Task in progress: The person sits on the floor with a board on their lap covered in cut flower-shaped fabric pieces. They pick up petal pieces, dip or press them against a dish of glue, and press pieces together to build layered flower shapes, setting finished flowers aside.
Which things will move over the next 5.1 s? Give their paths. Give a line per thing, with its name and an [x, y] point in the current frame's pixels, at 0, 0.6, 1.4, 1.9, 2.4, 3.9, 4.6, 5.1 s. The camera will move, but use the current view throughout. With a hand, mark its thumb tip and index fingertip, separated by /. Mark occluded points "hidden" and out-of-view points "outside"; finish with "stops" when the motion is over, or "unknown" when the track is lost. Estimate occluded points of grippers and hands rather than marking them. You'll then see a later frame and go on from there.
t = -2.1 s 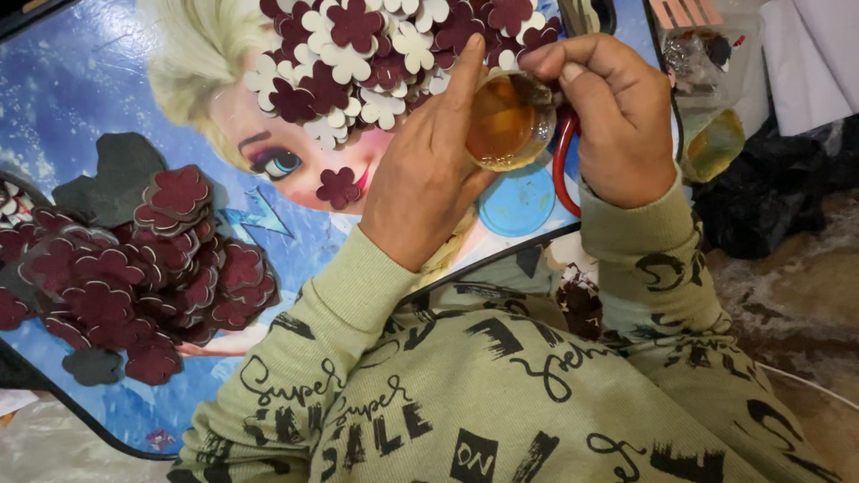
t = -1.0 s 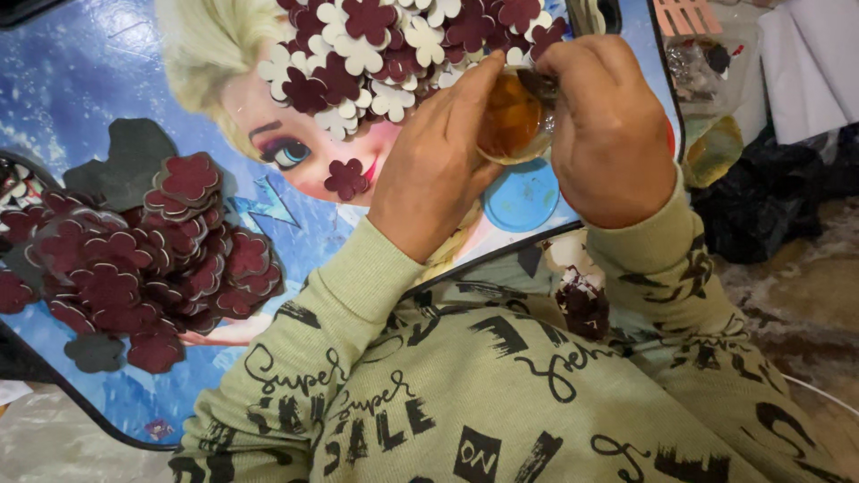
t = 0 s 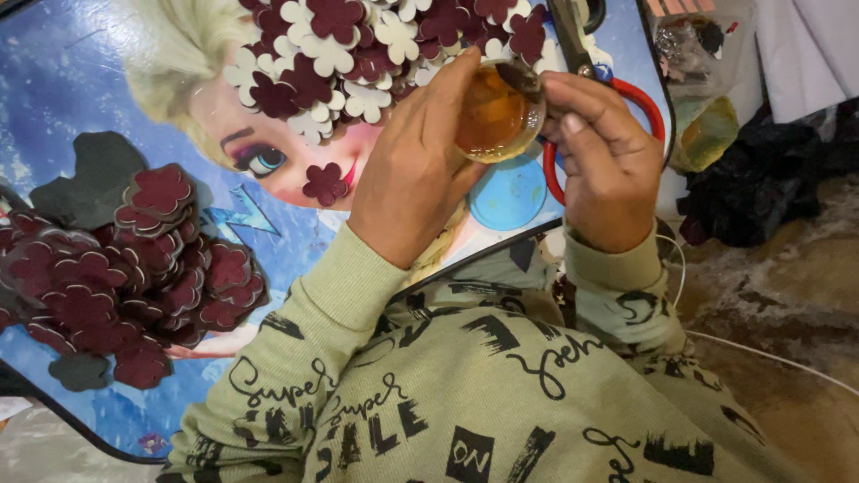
left hand: [483, 168]/[470, 56] [474, 200]/[460, 105] [393, 206]/[344, 105] [370, 201]/[303, 107] [398, 219]/[348, 144] [419, 234]/[373, 159] stops
right hand: [574, 118]/[555, 89] [566, 148]/[550, 126] [492, 101]/[462, 99] [397, 92]/[375, 101] [445, 193]/[403, 154] [514, 180]/[476, 160] [504, 219]/[484, 188] [502, 220]/[480, 191]

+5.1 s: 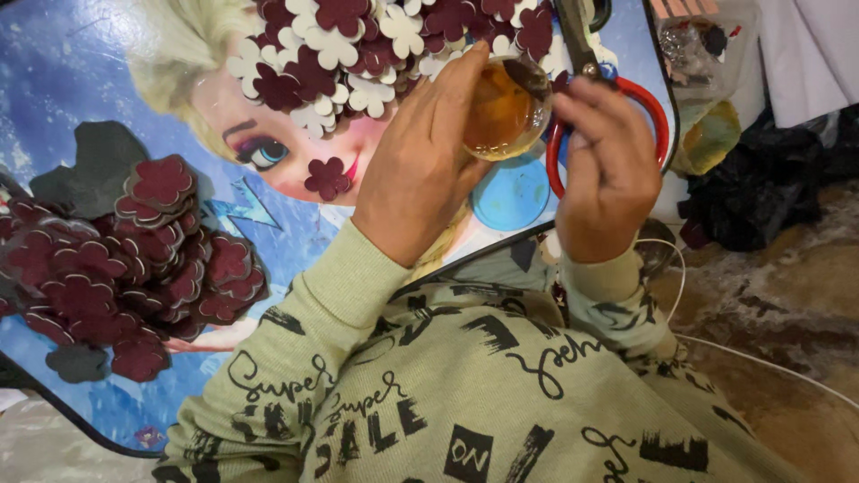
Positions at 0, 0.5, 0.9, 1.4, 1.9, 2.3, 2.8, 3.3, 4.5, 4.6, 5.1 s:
small maroon flower cutout: [327, 177] [327, 177] [327, 177] [327, 177] [327, 177] [327, 177] [329, 174] [343, 165] hidden hidden hidden
left hand: [490, 162]/[478, 48] [494, 164]/[475, 59] [492, 161]/[476, 58] [497, 151]/[477, 48] [493, 174]/[460, 56] [285, 305]/[263, 297] outside outside outside outside outside
right hand: [584, 135]/[567, 102] [563, 154]/[556, 126] [604, 156]/[593, 134] [599, 128]/[573, 111] [607, 154]/[629, 129] [512, 210]/[525, 188] [284, 270]/[231, 237] [301, 239]/[225, 206] [202, 268]/[118, 214] [189, 279]/[105, 224] [129, 409]/[0, 408]

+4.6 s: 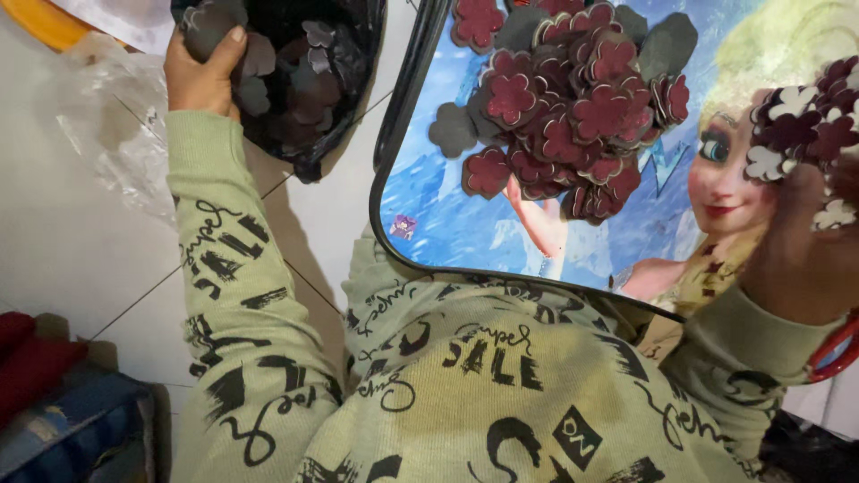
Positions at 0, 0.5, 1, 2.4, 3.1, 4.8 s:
bunch of dark grey fabric pieces: [217, 34] [241, 40] [226, 6] hidden [805, 47] [787, 66]
left hand: outside [254, 10]/outside [233, 16]/outside unknown
right hand: [739, 182]/outside [566, 205]/[645, 143] [666, 189]/[815, 103] [827, 186]/outside [802, 283]/outside outside

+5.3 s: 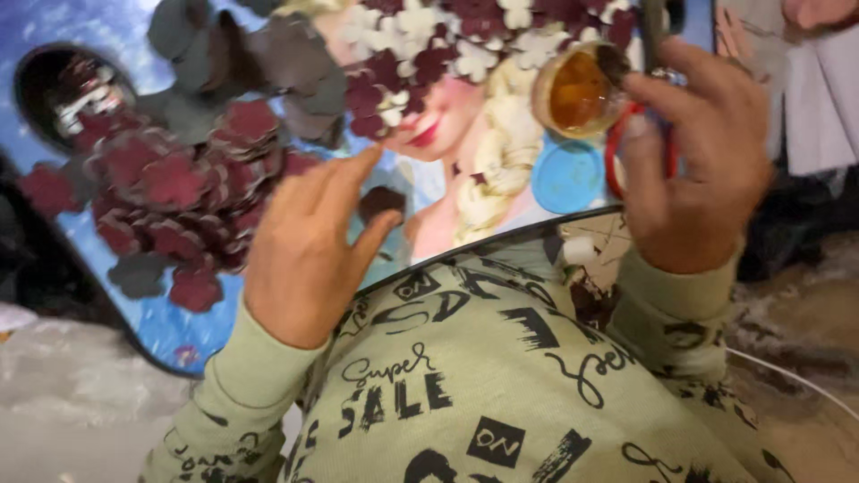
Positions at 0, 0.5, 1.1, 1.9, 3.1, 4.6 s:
dark brown fabric backing piece: [383, 204] [383, 204] [383, 204] hidden hidden [408, 186]
maroon flower cutout with white back: hidden [386, 117] [398, 121] [458, 155] [469, 179] [498, 162]
left hand: [384, 217]/[371, 154] [393, 136]/[383, 99] [413, 134]/[386, 85] [439, 147]/[448, 121] [452, 182]/[413, 93] [400, 165]/[364, 99]
right hand: [632, 125]/[632, 86] [544, 154]/[577, 91] [576, 160]/[604, 130] [564, 211]/[554, 180] [517, 184]/[484, 166] [519, 159]/[565, 89]

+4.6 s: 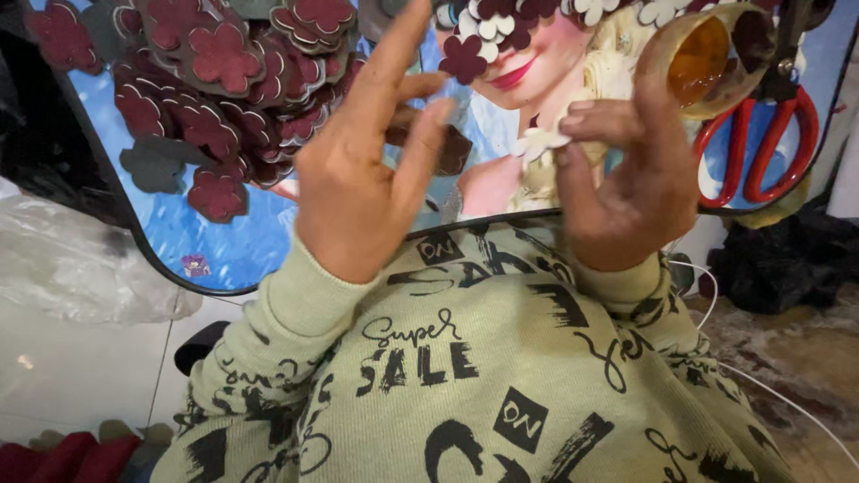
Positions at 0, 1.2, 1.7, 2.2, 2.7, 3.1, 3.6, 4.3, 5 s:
dark brown fabric backing piece: [436, 145] [492, 179] [499, 184] [500, 178] [493, 183] [494, 182] [501, 178] [516, 168] [493, 155]
maroon flower cutout with white back: [542, 141] [509, 186] [506, 187] [504, 180] [495, 186] [498, 184] [504, 180] [519, 172] [494, 160]
left hand: [436, 117]/[414, 25] [481, 171]/[491, 89] [473, 173]/[469, 76] [497, 193]/[458, 75] [485, 182]/[451, 76] [485, 180]/[448, 73] [494, 183]/[452, 73] [505, 186]/[440, 48] [479, 154]/[415, 41]
right hand: [565, 143]/[649, 72] [535, 191]/[592, 83] [530, 189]/[580, 86] [517, 180]/[576, 74] [516, 183]/[575, 84] [526, 184]/[571, 87] [527, 181]/[564, 93] [538, 166]/[579, 69] [507, 171]/[563, 44]

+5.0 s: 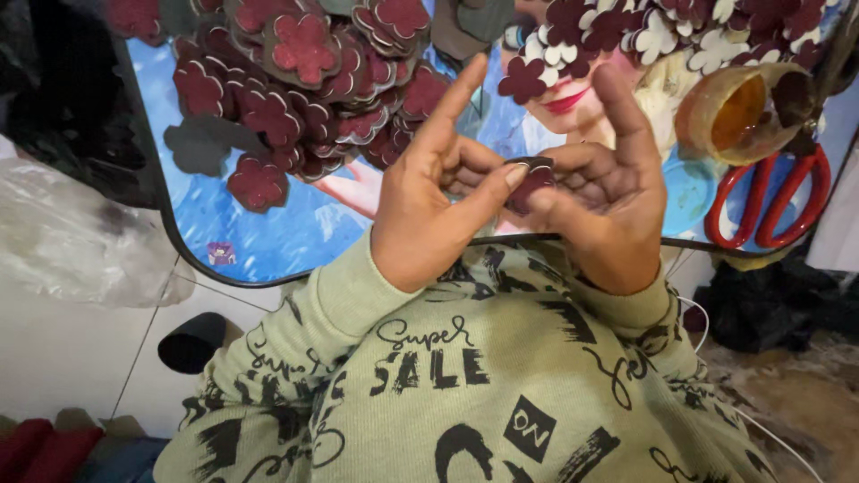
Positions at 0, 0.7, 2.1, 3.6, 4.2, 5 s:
maroon flower cutout with white back: hidden hidden [500, 97] [564, 186] [560, 197] [567, 211]
left hand: [518, 180]/[472, 63] [517, 188]/[490, 63] [501, 114]/[497, 86] [542, 172]/[529, 94] [550, 178]/[524, 81] [559, 190]/[561, 112]
right hand: [541, 198]/[608, 85] [544, 186]/[601, 84] [656, 171]/[708, 137] [614, 227]/[610, 204] [580, 224]/[563, 207] [583, 207]/[623, 193]

